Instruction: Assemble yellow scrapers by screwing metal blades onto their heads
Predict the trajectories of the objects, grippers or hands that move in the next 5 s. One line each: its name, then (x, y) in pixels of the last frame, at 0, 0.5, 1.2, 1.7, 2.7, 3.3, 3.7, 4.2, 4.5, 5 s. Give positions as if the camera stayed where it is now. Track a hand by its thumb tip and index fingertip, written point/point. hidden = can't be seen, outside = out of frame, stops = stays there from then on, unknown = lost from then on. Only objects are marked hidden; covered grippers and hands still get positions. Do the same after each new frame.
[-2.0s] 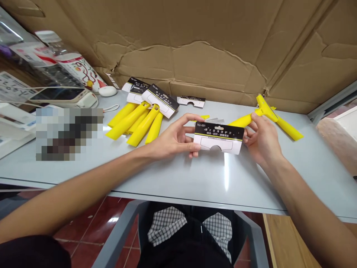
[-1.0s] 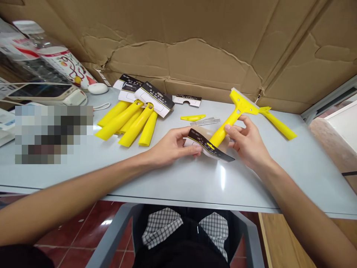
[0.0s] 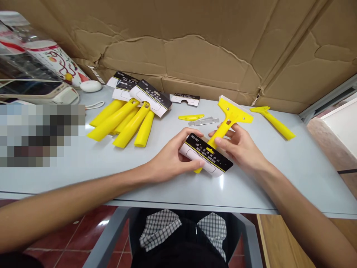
black and white card sleeve: (206, 155) (209, 157) (197, 129) (194, 120) (225, 143) (222, 135) stops
assembled yellow scraper: (221, 132) (202, 163) (197, 157) (201, 156) (223, 170) (222, 161) stops
left hand: (208, 163)/(203, 139) (206, 165)/(203, 128) (202, 134)/(183, 112) (200, 128)/(189, 105) (214, 151)/(220, 147) (212, 152)/(217, 149) (214, 166)/(215, 160) (213, 164)/(213, 148) stops
right hand: (215, 137)/(217, 126) (224, 125)/(231, 124) (208, 157)/(211, 120) (202, 165)/(218, 118) (241, 148)/(235, 142) (247, 143)/(246, 140) (231, 163)/(227, 153) (229, 165)/(233, 146) stops

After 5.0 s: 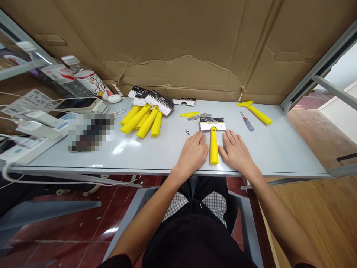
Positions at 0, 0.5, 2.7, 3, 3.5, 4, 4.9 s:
black and white card sleeve: (213, 124) (214, 122) hidden (154, 94) stops
assembled yellow scraper: (214, 144) (214, 148) hidden (152, 100) stops
left hand: (206, 145)/(206, 136) (221, 135)/(212, 132) unknown

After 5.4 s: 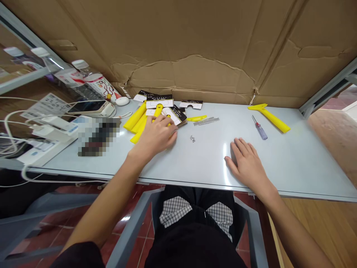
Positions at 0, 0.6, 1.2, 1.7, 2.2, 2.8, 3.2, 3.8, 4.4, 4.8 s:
yellow scraper handle: (271, 118) (271, 118) (269, 114) (242, 136) (216, 149) stops
black and white card sleeve: (191, 105) (191, 105) (191, 105) (191, 105) (191, 105) (206, 105) (215, 105) stops
left hand: (176, 131)/(177, 131) (178, 117)/(178, 113) (181, 115)/(182, 115) (198, 128)/(199, 129) (198, 129)/(201, 127) (182, 131)/(179, 138) unknown
right hand: (228, 157)/(231, 144) (227, 157)/(231, 144) (271, 119)/(272, 113) (251, 142)/(244, 134) (213, 144)/(216, 141) (219, 109)/(213, 111) (226, 121)/(221, 120) (222, 131)/(218, 134) (226, 131)/(221, 132) (227, 131)/(221, 133)

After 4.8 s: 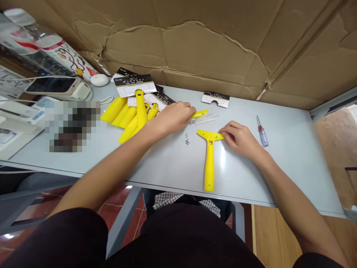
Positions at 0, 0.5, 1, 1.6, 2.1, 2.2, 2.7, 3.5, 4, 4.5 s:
yellow scraper handle: (210, 158) (210, 158) (210, 158) (210, 158) (210, 158) (210, 158) (210, 158) (228, 143) (216, 141) (207, 149)
metal blade: (205, 120) (207, 119) (208, 119) (215, 121) (216, 123) (216, 123) (220, 120) (223, 110) (226, 111) (227, 112)
left hand: (188, 118)/(191, 116) (196, 120)/(193, 122) (193, 122)/(195, 124) (200, 121)/(206, 122) (199, 121)/(206, 122) (199, 121)/(206, 122) (205, 128)/(202, 120) (215, 125)/(213, 121) (203, 113)/(208, 117) (218, 139)/(217, 128)
right hand: (225, 133)/(218, 134) (225, 133)/(218, 132) (225, 133)/(218, 134) (231, 124)/(228, 120) (230, 124)/(232, 124) (230, 124)/(232, 124) (231, 124)/(232, 125) (236, 120)/(238, 119) stops

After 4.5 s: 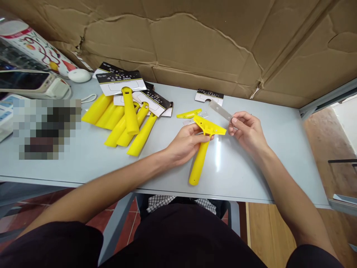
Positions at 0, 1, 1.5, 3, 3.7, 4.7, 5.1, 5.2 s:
yellow scraper handle: (201, 150) (202, 150) (202, 149) (192, 153) (198, 154) (202, 160) (194, 152) (193, 149)
metal blade: (221, 112) (221, 117) (215, 119) (205, 124) (211, 124) (214, 129) (203, 117) (200, 114)
left hand: (212, 139)/(212, 128) (216, 134)/(217, 129) (215, 132)/(215, 127) (203, 120)/(204, 127) (209, 136)/(211, 134) (214, 145)/(216, 138) (204, 133)/(206, 125) (201, 130)/(202, 122)
right hand: (230, 120)/(233, 120) (234, 117)/(236, 119) (228, 120)/(232, 123) (214, 133)/(217, 132) (215, 133)/(221, 131) (228, 120)/(227, 123) (216, 133)/(212, 132) (216, 128)/(212, 128)

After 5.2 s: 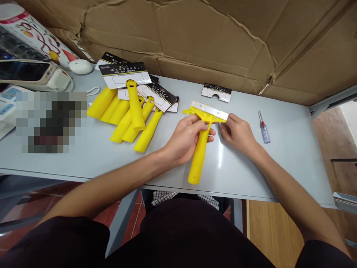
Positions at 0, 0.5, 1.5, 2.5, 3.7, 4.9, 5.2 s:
yellow scraper handle: (201, 147) (197, 142) (199, 147) (204, 154) stops
yellow clamp plate: (188, 111) (201, 111) (242, 110) (231, 111) (214, 123) stops
metal blade: (210, 110) (203, 105) (209, 114) (216, 124) (213, 119) stops
left hand: (211, 127)/(212, 119) (207, 123)/(206, 116) (209, 131)/(211, 125) (217, 139)/(218, 134) stops
right hand: (222, 125)/(218, 124) (208, 119)/(212, 114) (241, 115)/(239, 107) (231, 119)/(233, 115) (216, 126)/(219, 128) stops

